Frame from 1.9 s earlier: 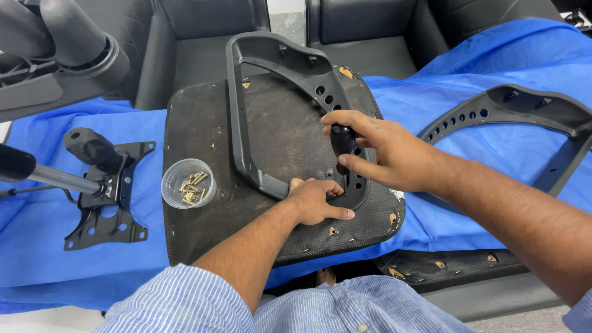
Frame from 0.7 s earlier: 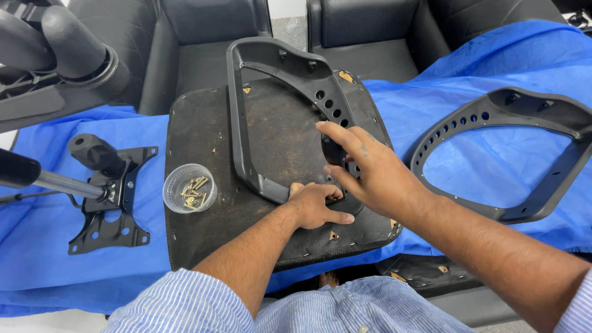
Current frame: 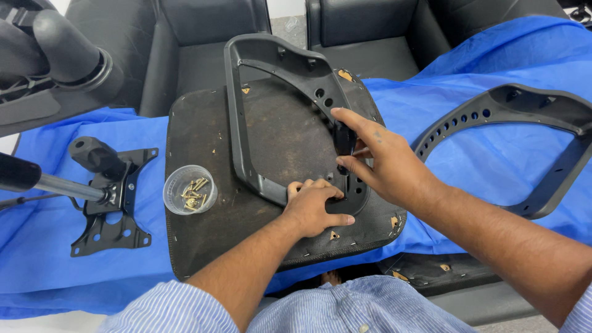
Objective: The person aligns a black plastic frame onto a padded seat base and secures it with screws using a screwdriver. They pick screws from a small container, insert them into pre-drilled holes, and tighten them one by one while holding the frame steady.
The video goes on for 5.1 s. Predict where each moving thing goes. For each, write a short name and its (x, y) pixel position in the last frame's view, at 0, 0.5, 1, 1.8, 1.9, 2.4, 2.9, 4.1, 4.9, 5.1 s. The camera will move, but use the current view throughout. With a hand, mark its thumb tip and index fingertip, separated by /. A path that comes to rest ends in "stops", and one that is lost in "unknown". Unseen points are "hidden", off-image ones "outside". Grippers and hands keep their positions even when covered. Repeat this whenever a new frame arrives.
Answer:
black-handled screwdriver: (344, 146) (350, 145) (341, 145) (332, 148) (332, 150) (332, 149) (346, 147) (339, 151) (349, 155) (345, 156)
right hand: (341, 163)/(333, 108) (345, 161)/(343, 109) (343, 166)/(331, 112) (336, 168)/(315, 120) (343, 164)/(316, 123) (333, 167)/(320, 121) (348, 136)/(340, 111) (341, 167)/(321, 122) (350, 131)/(323, 151) (344, 135)/(325, 157)

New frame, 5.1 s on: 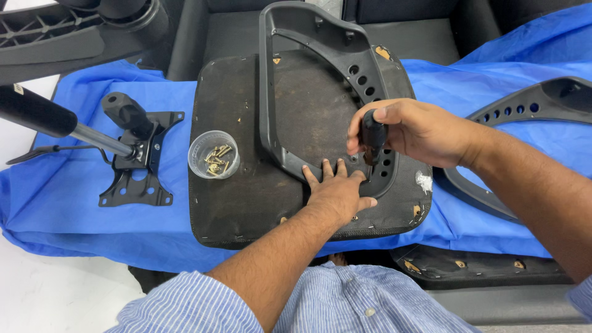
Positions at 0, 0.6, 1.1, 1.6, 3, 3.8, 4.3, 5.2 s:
black-handled screwdriver: (373, 137) (378, 136) (377, 134) (374, 133) (375, 136) (377, 139) (376, 138) (392, 133)
right hand: (375, 114)/(351, 136) (375, 106)/(368, 113) (378, 103)/(362, 110) (378, 107)/(364, 110) (383, 103)/(361, 116) (388, 101)/(358, 122) (381, 103)/(366, 115) (397, 96)/(383, 106)

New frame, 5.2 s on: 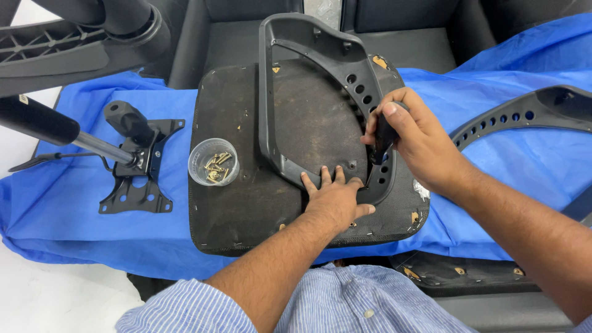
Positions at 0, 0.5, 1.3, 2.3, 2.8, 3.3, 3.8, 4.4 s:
black-handled screwdriver: (383, 141) (371, 140) (360, 130) (319, 141) (309, 137) stops
black plastic armrest frame: (347, 74) (347, 74) (344, 78) (335, 70) stops
left hand: (372, 211)/(358, 185) (373, 210)/(358, 184) (373, 208)/(359, 182) (206, 181)/(201, 178) (201, 180)/(200, 172) stops
right hand: (390, 104)/(377, 114) (374, 111)/(351, 123) (345, 123)/(351, 106) (329, 165)/(331, 137) (286, 151)/(289, 141) (247, 203)/(234, 188) (250, 205)/(229, 188) (243, 208)/(236, 193)

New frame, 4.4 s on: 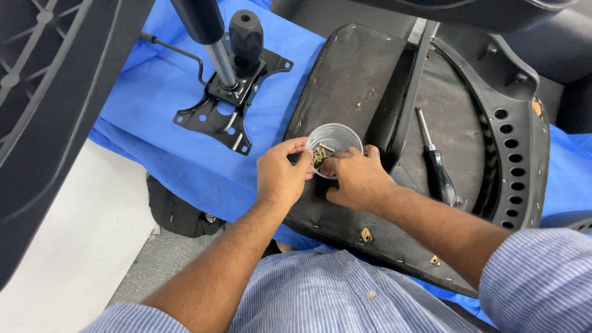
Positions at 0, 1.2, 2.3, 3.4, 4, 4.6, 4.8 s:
brass screw: hidden (328, 179) hidden (469, 203) hidden hidden hidden
left hand: (310, 151)/(308, 140) (316, 157)/(313, 147) (338, 175)/(323, 174) (418, 169)/(388, 148) (418, 223)/(423, 196) (421, 230)/(418, 196) (420, 231)/(418, 200)
right hand: (334, 197)/(328, 176) (331, 190)/(331, 182) (459, 201)/(461, 194) (476, 202)/(474, 195) (445, 213)/(443, 208) (437, 211)/(441, 212) (436, 210)/(440, 209)

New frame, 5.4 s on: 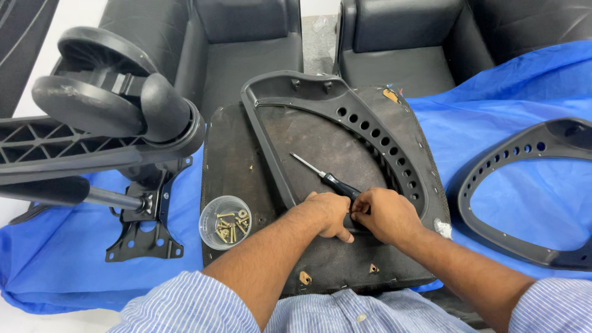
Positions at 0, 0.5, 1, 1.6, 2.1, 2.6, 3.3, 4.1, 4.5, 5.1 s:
clear plastic cup of screws: (226, 223) (226, 223) (226, 223) (226, 223) (226, 223) (226, 223) (226, 223) (226, 223) (226, 223) (228, 208)
brass screw: hidden hidden hidden hidden (426, 149) (403, 163) hidden hidden hidden hidden
left hand: (350, 244)/(341, 214) (349, 245)/(347, 213) (347, 248)/(344, 214) (345, 250)/(342, 222) (347, 244)/(346, 216) (348, 254)/(340, 245) (316, 211)/(309, 209) (319, 217)/(313, 213) (321, 219)/(308, 216) (236, 227)/(244, 224)
right hand: (355, 217)/(358, 212) (356, 220)/(361, 214) (360, 219)/(359, 216) (357, 212)/(359, 207) (435, 148)/(433, 147) (409, 162)/(405, 160) (326, 199)/(324, 202) (315, 207)/(316, 209) (316, 205)/(314, 207) (311, 201)/(312, 204)

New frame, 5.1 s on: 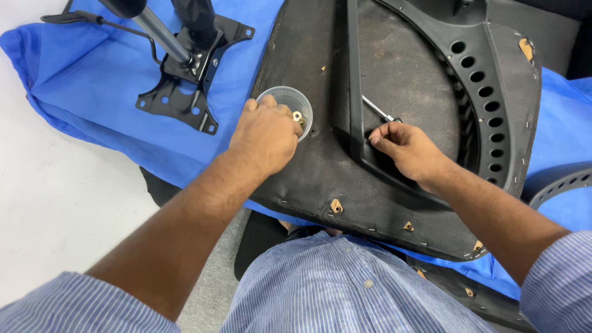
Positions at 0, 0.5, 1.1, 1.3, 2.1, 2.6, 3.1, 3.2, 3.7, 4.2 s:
left hand: (289, 135)/(295, 135) (266, 123)/(265, 109) (269, 134)/(266, 119) (277, 138)/(279, 130) (377, 171)/(366, 172) (378, 159)/(375, 155) (378, 159)/(374, 150) (378, 159)/(376, 150) (379, 160)/(377, 152) (377, 154)/(377, 153)
right hand: (374, 141)/(371, 145) (375, 141)/(372, 145) (374, 141)/(372, 145) (374, 141)/(371, 145) (378, 141)/(376, 143) (389, 139)/(383, 142) (374, 140)/(370, 142) (373, 140)/(368, 142) (373, 140)/(370, 141) (373, 146)/(373, 146)

